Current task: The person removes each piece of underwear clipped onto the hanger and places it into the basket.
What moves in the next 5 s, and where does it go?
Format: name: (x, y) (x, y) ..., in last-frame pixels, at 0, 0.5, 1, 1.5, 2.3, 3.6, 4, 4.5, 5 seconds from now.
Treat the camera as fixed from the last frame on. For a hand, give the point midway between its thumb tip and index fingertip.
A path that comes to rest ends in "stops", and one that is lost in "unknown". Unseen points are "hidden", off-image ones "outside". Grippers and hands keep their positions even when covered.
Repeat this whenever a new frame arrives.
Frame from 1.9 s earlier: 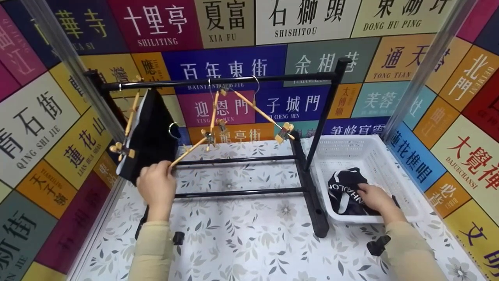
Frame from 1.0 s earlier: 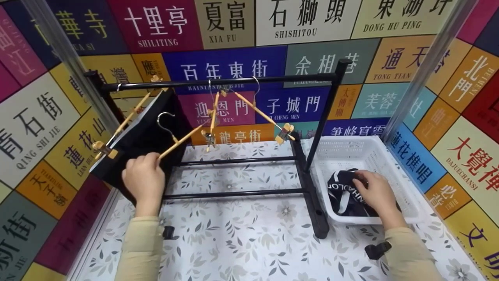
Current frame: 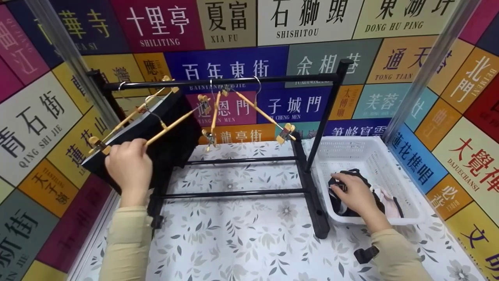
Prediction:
wooden clip hanger: (166, 130) (163, 120) (164, 111) (171, 109) (174, 111) stops
left hand: (149, 140) (144, 130) (146, 121) (152, 118) (158, 128) (139, 121) (120, 127) (112, 130) (111, 133)
right hand: (336, 177) (327, 179) (318, 180) (310, 181) (301, 183) (271, 193) (265, 199) (262, 203) (257, 205)

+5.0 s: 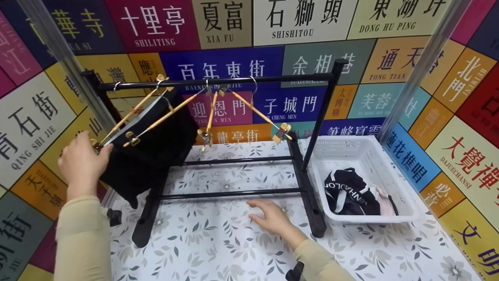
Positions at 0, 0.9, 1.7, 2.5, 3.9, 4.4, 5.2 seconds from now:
wooden clip hanger: (129, 116) (127, 117) (129, 115) (132, 136) (214, 182) (226, 179) (254, 178)
black underwear with grey waistband: (148, 148) (147, 149) (151, 150) (158, 162) (211, 197) (221, 196) (245, 195)
left hand: (106, 134) (117, 141) (114, 141) (118, 163) (181, 190) (193, 185) (220, 175)
right hand: (254, 204) (247, 193) (245, 179) (248, 179) (262, 165) (275, 164) (306, 164)

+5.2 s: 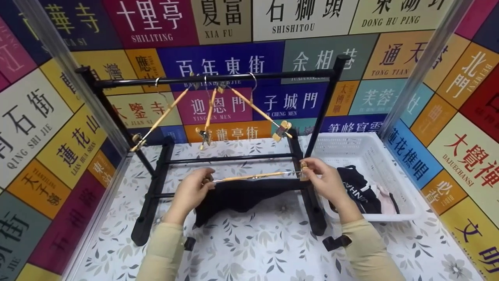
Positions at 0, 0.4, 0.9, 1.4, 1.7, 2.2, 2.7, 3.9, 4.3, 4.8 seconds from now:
wooden clip hanger: (254, 176) (256, 181) (257, 190) stops
black underwear with grey waistband: (245, 195) (245, 198) (246, 204) (246, 205) (246, 205) (247, 205) (249, 205) stops
left hand: (220, 173) (223, 180) (224, 189) (225, 191) (225, 190) (224, 189) (225, 188) (226, 191) stops
right hand: (306, 162) (308, 168) (306, 178) (304, 181) (304, 179) (303, 179) (303, 175) (303, 174) (295, 174) (285, 181)

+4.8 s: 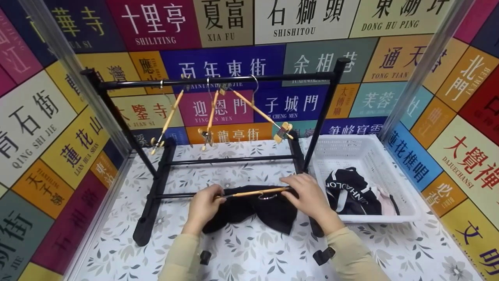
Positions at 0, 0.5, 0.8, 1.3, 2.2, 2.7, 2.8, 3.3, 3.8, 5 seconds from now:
left hand: (229, 193) (229, 193) (229, 193) (230, 191) (231, 188) (232, 190) (232, 190) (233, 186) (232, 182) (232, 186)

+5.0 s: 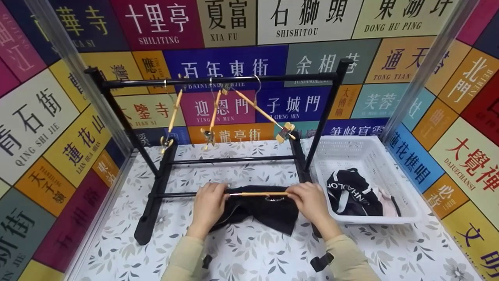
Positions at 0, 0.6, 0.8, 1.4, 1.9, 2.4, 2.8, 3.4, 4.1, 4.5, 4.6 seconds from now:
wooden clip hanger: (264, 194) (264, 195) (264, 196) (264, 197) (263, 198) (263, 200) (261, 201) (258, 201) (241, 196) (234, 194) (233, 194)
left hand: (233, 186) (233, 187) (233, 187) (239, 188) (246, 191) (245, 195) (243, 196) (239, 197) (222, 197) (216, 198) (215, 198)
right hand: (291, 189) (292, 191) (292, 192) (290, 193) (289, 193) (288, 195) (286, 195) (283, 194) (282, 193) (276, 200) (274, 203)

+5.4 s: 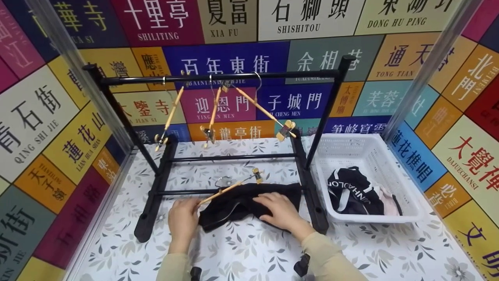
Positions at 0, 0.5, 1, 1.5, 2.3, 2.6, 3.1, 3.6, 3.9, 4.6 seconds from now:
wooden clip hanger: (221, 192) (213, 193) (213, 193) (214, 194) (214, 195) (207, 195) (200, 198) (194, 198) (189, 195) (181, 194)
black underwear with grey waistband: (249, 204) (248, 203) (248, 203) (248, 203) (252, 204) (255, 204) (264, 201) (290, 193) (304, 187) (350, 160)
left hand: (204, 199) (197, 202) (197, 202) (197, 202) (197, 204) (191, 205) (183, 208) (178, 209) (172, 207) (164, 207)
right hand: (262, 203) (259, 202) (262, 206) (264, 210) (269, 213) (273, 207) (285, 192) (306, 176) (319, 166) (377, 135)

